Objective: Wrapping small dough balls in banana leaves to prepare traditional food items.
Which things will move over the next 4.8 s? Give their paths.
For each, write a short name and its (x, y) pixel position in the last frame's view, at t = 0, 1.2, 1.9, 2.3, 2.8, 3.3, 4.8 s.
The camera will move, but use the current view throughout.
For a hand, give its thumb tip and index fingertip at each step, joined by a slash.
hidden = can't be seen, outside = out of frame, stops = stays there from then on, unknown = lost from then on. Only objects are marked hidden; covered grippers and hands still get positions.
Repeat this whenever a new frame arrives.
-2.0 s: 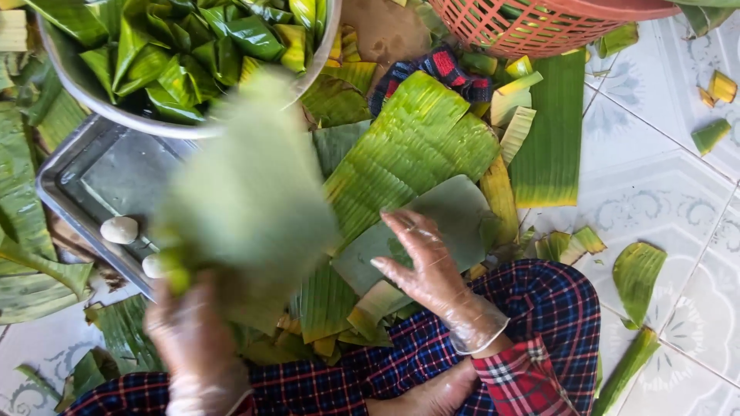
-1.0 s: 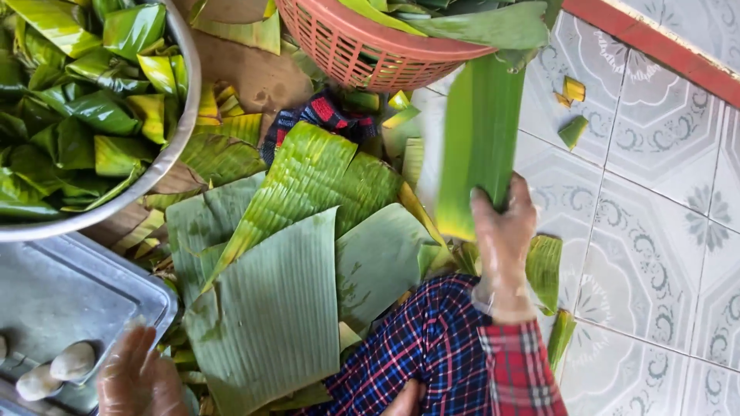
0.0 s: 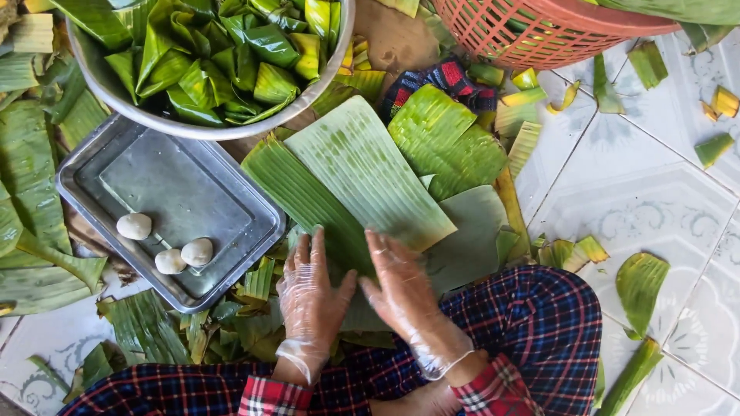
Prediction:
layered banana leaf wrapper: (341, 191) (354, 238) (350, 233) (356, 237) (333, 240) (322, 210) (347, 243)
left hand: (355, 276)/(315, 230) (295, 267)/(290, 253) (298, 274)/(298, 253) (311, 277)/(312, 255) (281, 276)/(286, 256) (285, 276)/(274, 257) (327, 295)/(325, 262)
right hand: (364, 284)/(370, 229) (383, 262)/(399, 266) (376, 264)/(399, 265) (377, 265)/(398, 263) (387, 259)/(396, 264) (382, 262)/(399, 260) (386, 270)/(385, 217)

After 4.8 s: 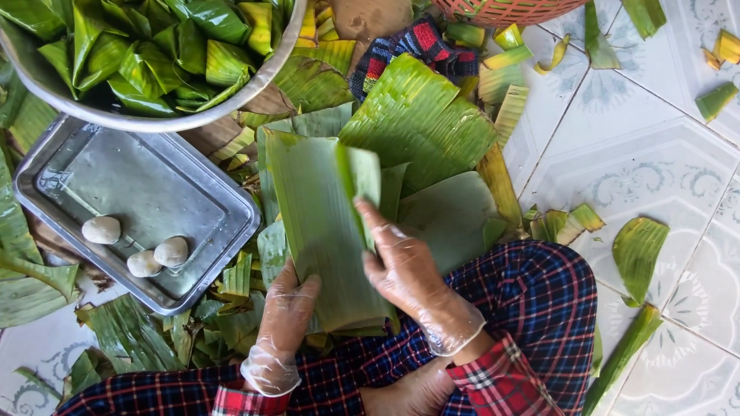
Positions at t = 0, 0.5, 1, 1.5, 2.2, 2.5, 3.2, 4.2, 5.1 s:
layered banana leaf wrapper: (330, 229) (330, 224) (334, 226) (346, 229) (325, 228) (353, 257) (345, 224) (324, 231) (316, 230)
left hand: (314, 283)/(311, 249) (317, 281)/(316, 249) (325, 285)/(319, 251) (333, 286)/(321, 258) (315, 270)/(309, 242) (315, 274)/(312, 246) (329, 287)/(332, 254) (322, 270)/(313, 246) (315, 288)/(310, 266)
right hand: (374, 255)/(367, 199) (383, 236)/(379, 190) (376, 242)/(366, 201) (370, 247)/(359, 210) (423, 203)/(440, 158) (373, 279)/(371, 213) (375, 251)/(370, 196) (362, 258)/(378, 199) (378, 257)/(375, 212)

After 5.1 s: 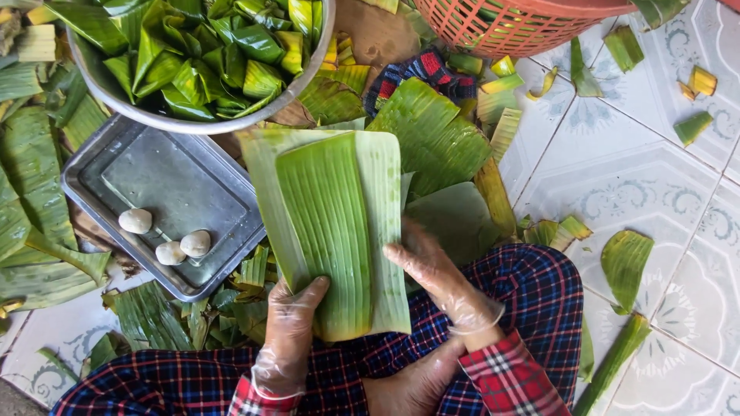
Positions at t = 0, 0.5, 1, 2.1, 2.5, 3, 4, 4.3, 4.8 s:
layered banana leaf wrapper: (330, 231) (329, 261) (326, 261) (315, 252) (312, 253) (358, 323) (355, 350) (351, 335) (346, 291)
left hand: (326, 285)/(322, 266) (334, 282)/(323, 260) (332, 280)/(324, 258) (341, 274)/(333, 252) (334, 297)/(324, 266) (328, 346)/(347, 301) (327, 394)/(370, 347) (337, 364)/(352, 349) (362, 342)/(358, 316)
right hand: (384, 251)/(382, 217) (382, 273)/(349, 244) (380, 276)/(345, 251) (362, 280)/(341, 268) (371, 284)/(341, 262) (442, 316)/(416, 286) (410, 368)/(415, 344) (398, 347)/(391, 327) (375, 329)/(404, 262)

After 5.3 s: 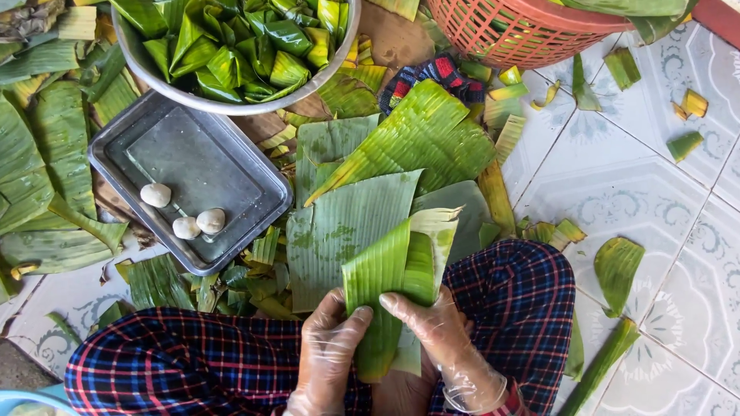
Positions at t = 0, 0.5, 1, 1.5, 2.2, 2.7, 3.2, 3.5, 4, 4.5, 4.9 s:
layered banana leaf wrapper: (395, 289) (401, 309) (389, 344) (391, 331) (307, 276) (318, 266) (310, 264) (312, 264) (320, 261) (332, 265) (345, 279)
black-handled scissors: hidden hidden hidden hidden hidden hidden hidden hidden (442, 209) (465, 268) (490, 334)
bright green torn banana leaf: (414, 139) (414, 139) (414, 139) (414, 139) (414, 139) (414, 139) (414, 139) (414, 139) (414, 139) (393, 148) (383, 130)
rounded grey-green banana leaf: (454, 214) (454, 214) (454, 214) (454, 214) (454, 214) (454, 214) (454, 214) (454, 214) (454, 214) (408, 237) (405, 230)
left hand: (365, 318)/(363, 296) (350, 301)/(352, 291) (359, 315)/(359, 287) (382, 321)/(378, 303) (301, 294)/(300, 276) (314, 284)/(311, 263) (318, 297)/(299, 263) (320, 293)/(304, 262) (325, 294)/(312, 258) (331, 297)/(322, 261) (336, 315)/(337, 279)
right hand: (387, 306)/(387, 300) (399, 320)/(400, 293) (385, 335)/(385, 325) (398, 328)/(403, 323) (437, 246)/(431, 221) (445, 180)/(478, 138) (458, 173)/(485, 140) (459, 221)/(463, 205) (454, 249)/(454, 226) (461, 254)/(452, 222) (529, 399)/(514, 332)

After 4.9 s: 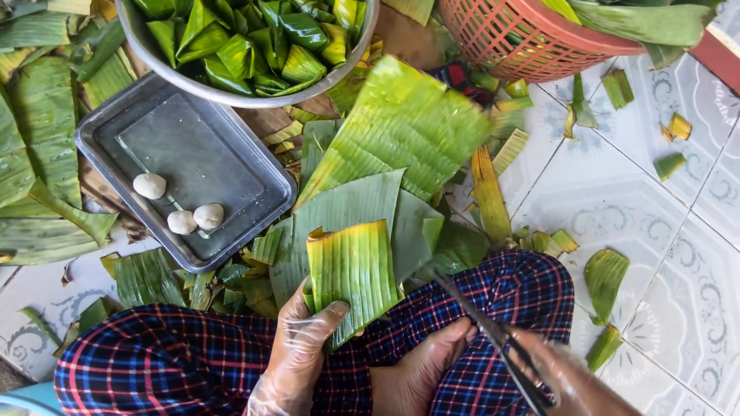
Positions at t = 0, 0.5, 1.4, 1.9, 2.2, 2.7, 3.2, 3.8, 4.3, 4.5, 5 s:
layered banana leaf wrapper: (351, 277) (377, 321) (379, 354) (357, 256) (388, 244) (365, 266) (365, 274) (361, 288) (355, 265) (353, 253) (348, 252)
black-handled scissors: (491, 333) (463, 357) (451, 338) (384, 214) stops
small yellow-edged leaf offcut: hidden hidden (384, 276) hidden hidden hidden (336, 230) stops
left hand: (343, 313)/(344, 277) (360, 355)/(376, 321) (361, 369)/(384, 349) (337, 261)/(351, 225) (333, 252)/(320, 207) (366, 288)/(331, 238) (348, 287)/(337, 260) (352, 301)/(346, 278) (369, 290)/(354, 253) (359, 280)/(354, 256) (349, 279)/(352, 264)
right hand: (522, 395)/(505, 331) (492, 405)/(480, 372) (461, 371)/(450, 348) (383, 293)/(384, 278) (370, 275)/(366, 260) (367, 277)/(364, 252) (365, 279)/(363, 253) (376, 275)/(372, 253) (406, 253)/(386, 253) (406, 252)/(389, 245) (397, 247)/(382, 248)

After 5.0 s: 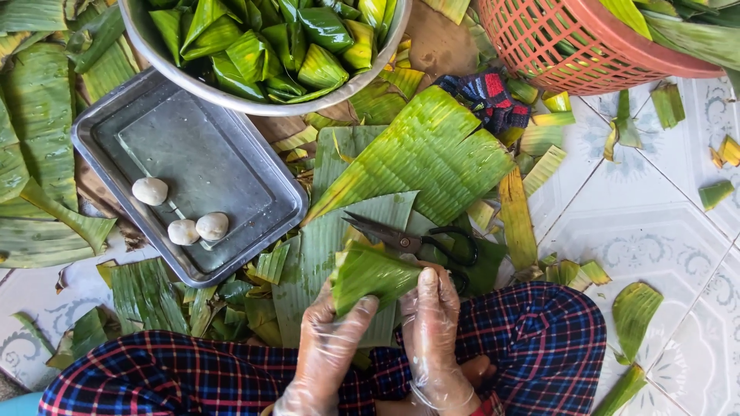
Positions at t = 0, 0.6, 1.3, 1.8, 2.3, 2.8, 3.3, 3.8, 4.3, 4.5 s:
layered banana leaf wrapper: (372, 277) (412, 309) (403, 314) (408, 315) (402, 317) stops
white dough ball: (149, 191) (149, 191) (149, 191) (154, 189) (193, 166) (189, 147) stops
left hand: (372, 308)/(375, 290) (427, 371)/(403, 300) (391, 321)/(391, 286) (176, 193)/(172, 175) (167, 192)/(182, 158) (160, 214)/(147, 221) (177, 181)/(175, 177) (262, 189)/(260, 186) (312, 275)/(318, 251) (222, 192)/(225, 166)
right hand: (426, 276)/(409, 275) (429, 312)/(421, 288) (438, 344)/(431, 316) (424, 278)/(412, 251) (415, 273)/(399, 246) (415, 273)/(398, 246) (404, 288)/(395, 257) (404, 273)/(389, 243) (407, 284)/(396, 254) (409, 274)/(393, 246)

